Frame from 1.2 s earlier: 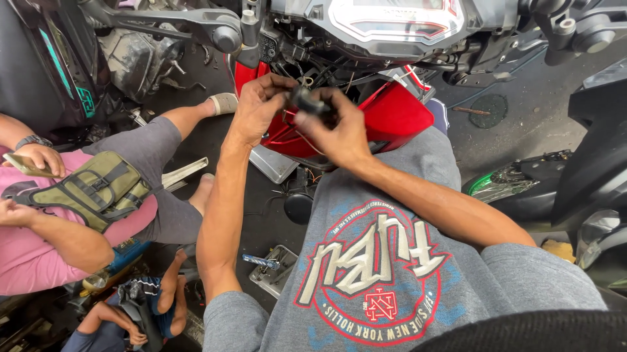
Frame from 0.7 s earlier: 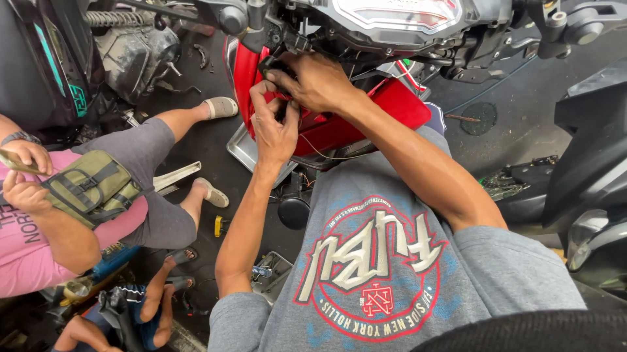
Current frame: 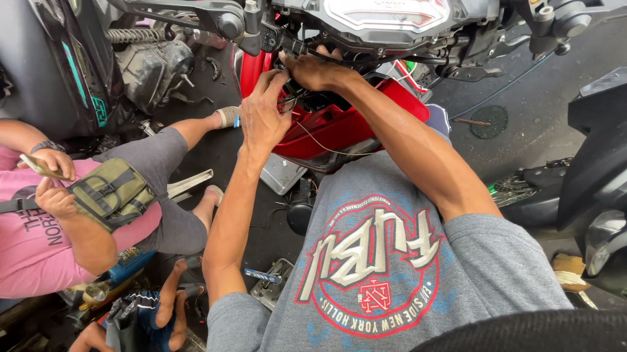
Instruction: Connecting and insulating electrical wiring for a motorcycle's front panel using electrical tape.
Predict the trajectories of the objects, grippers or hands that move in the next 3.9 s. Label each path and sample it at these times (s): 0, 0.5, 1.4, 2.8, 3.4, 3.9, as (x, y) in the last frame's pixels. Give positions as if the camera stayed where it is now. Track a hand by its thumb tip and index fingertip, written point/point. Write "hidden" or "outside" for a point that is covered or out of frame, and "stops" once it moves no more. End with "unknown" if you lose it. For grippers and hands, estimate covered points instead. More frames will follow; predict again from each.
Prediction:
black electrical tape roll: (297, 89) (312, 101) (331, 124) hidden (276, 92) (276, 94)
bundle of electrical wires: (289, 99) (294, 93) (295, 98) (304, 90) (299, 99) (303, 101)
left hand: (281, 107)/(286, 75) (292, 97)/(300, 78) (299, 110)/(302, 96) (302, 95)/(304, 83) (285, 96)/(289, 105) (294, 101)/(271, 80)
right hand: (287, 56)/(280, 60) (307, 114)/(325, 103) (335, 134)/(345, 124) (293, 101)/(282, 112) (292, 107)/(292, 110) (296, 107)/(290, 103)

